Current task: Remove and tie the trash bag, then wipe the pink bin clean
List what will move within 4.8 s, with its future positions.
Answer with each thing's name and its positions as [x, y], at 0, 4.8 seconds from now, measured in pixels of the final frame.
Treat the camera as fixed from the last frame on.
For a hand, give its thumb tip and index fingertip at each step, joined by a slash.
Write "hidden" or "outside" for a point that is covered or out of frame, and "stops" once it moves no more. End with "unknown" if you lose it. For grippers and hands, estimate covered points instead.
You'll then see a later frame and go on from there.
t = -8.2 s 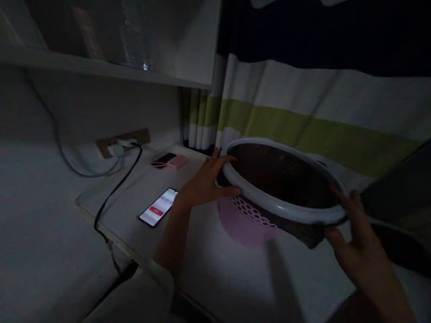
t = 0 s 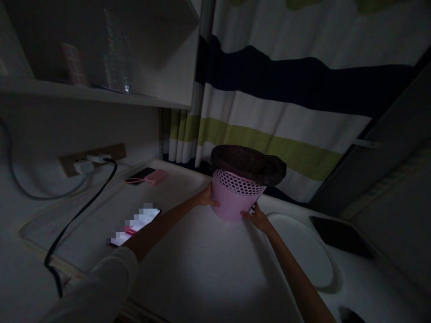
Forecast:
pink perforated bin: [237, 191] [242, 177]
black trash bag: [249, 164] [227, 249]
left hand: [219, 207]/[216, 179] [190, 221]/[208, 220]
right hand: [242, 211]/[252, 199] [279, 208]/[268, 204]

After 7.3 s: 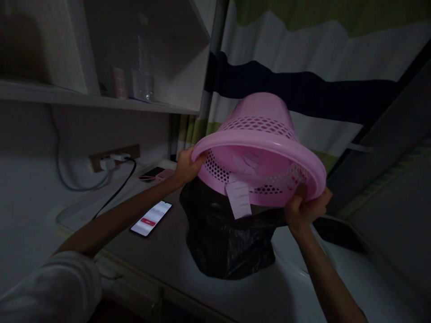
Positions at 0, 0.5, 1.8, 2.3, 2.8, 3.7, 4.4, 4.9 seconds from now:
pink perforated bin: [259, 148] [255, 145] [275, 135] [257, 158] [250, 169] [247, 175] stops
black trash bag: [229, 235] [228, 235] [213, 222] [214, 223] [218, 219] [227, 212] [235, 229] [235, 222]
white paper scraps: [238, 197] [229, 204] [220, 203] [220, 203] hidden hidden hidden hidden
left hand: [208, 151]/[206, 154] [209, 152]/[204, 156] [211, 155]/[209, 144] [198, 163]/[197, 151] [201, 159]/[199, 140] [178, 109]/[182, 118] [179, 183]/[188, 165] [221, 162]/[224, 163]
right hand: [301, 183]/[312, 180] [295, 184]/[307, 182] [321, 147]/[328, 142] [291, 150]/[291, 152] [274, 163]/[273, 167] [312, 173]/[319, 181] [293, 216]/[285, 201] [295, 188]/[290, 184]

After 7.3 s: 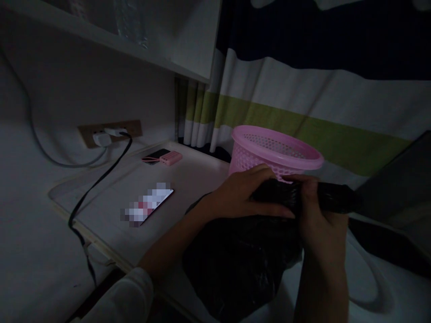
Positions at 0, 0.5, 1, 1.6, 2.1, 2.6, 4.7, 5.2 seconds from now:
black trash bag: [239, 257] [244, 256] [239, 252] [236, 254] [234, 249] [233, 248] [238, 251] [243, 255]
left hand: [289, 208]/[283, 193] [269, 211]/[275, 217] [270, 203]/[278, 205] [282, 187]/[271, 182] [273, 165]/[278, 174] [267, 165]/[271, 172] [241, 169]/[240, 175] [241, 171]/[239, 178]
right hand: [306, 182]/[287, 180] [302, 174]/[277, 174] [301, 173]/[278, 169] [271, 205]/[283, 166] [271, 206]/[279, 164] [276, 208]/[265, 189] unknown

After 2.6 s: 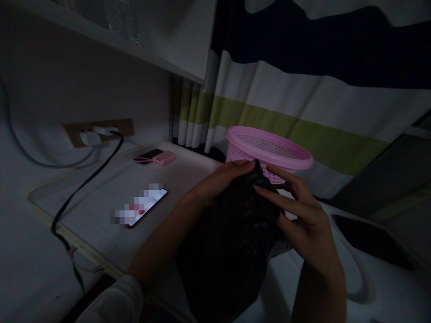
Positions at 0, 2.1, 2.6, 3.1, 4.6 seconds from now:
black trash bag: [228, 247] [233, 251] [237, 255] [231, 257] [229, 269]
left hand: [260, 165]/[264, 171] [235, 169]/[235, 176] [235, 171]/[233, 178] [237, 174]/[238, 177] unknown

